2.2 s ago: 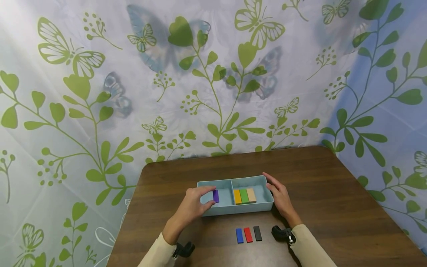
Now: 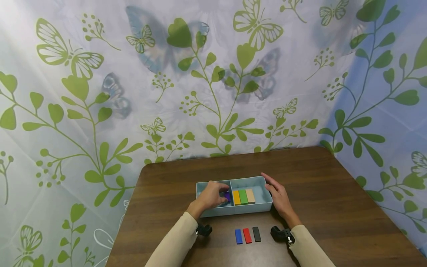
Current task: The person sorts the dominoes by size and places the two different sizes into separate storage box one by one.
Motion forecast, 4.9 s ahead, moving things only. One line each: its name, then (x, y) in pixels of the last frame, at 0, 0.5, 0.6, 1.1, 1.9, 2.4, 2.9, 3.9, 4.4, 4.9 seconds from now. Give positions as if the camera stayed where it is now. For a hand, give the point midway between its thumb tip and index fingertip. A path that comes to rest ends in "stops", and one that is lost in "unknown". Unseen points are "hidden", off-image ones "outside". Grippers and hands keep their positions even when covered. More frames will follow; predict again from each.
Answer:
blue domino: (238, 237) (238, 237) (238, 237) (238, 237) (238, 237) (238, 237) (238, 237) (238, 235) (237, 235) (231, 226)
left hand: (232, 195) (233, 195) (233, 196) (232, 191) (240, 213) (243, 228) (244, 233) (245, 235) (243, 234) (237, 226)

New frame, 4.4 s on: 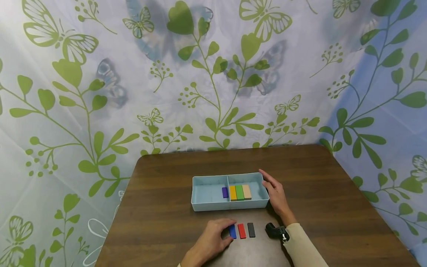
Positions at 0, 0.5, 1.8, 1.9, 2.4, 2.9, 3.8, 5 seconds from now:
blue domino: (233, 231) (228, 222) (220, 188) (219, 188) (220, 189) (219, 191) stops
left hand: (239, 231) (233, 223) (226, 188) (225, 188) (226, 188) (225, 190) (226, 191) (233, 196)

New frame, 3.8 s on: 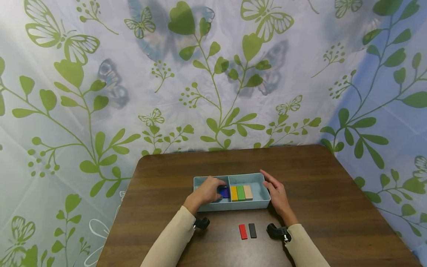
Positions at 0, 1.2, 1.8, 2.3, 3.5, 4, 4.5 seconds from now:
left hand: (227, 192) (235, 197) (239, 212) (244, 224) (246, 231) stops

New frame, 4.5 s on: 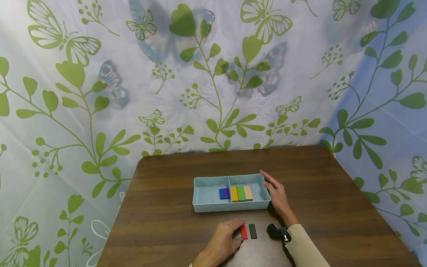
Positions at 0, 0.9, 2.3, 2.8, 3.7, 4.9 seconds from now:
red domino: (244, 231) (239, 226) (220, 202) (214, 194) (215, 189) (216, 193)
left hand: (248, 232) (243, 226) (224, 204) (217, 196) (219, 190) (221, 193)

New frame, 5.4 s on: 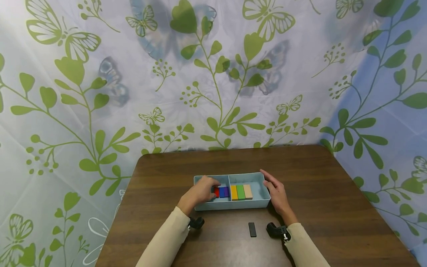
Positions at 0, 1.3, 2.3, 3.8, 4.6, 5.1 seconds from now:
left hand: (222, 191) (225, 190) (237, 194) (256, 222) (257, 230) (257, 231)

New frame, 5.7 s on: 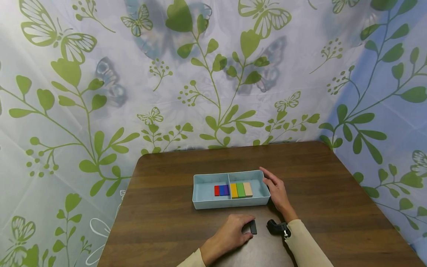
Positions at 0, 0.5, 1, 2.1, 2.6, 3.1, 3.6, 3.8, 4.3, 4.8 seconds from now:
black domino: (254, 227) (254, 227) (251, 226) (243, 210) (230, 198) (217, 191) (213, 189) stops
left hand: (258, 228) (258, 227) (257, 225) (247, 210) (234, 198) (222, 191) (217, 189) stops

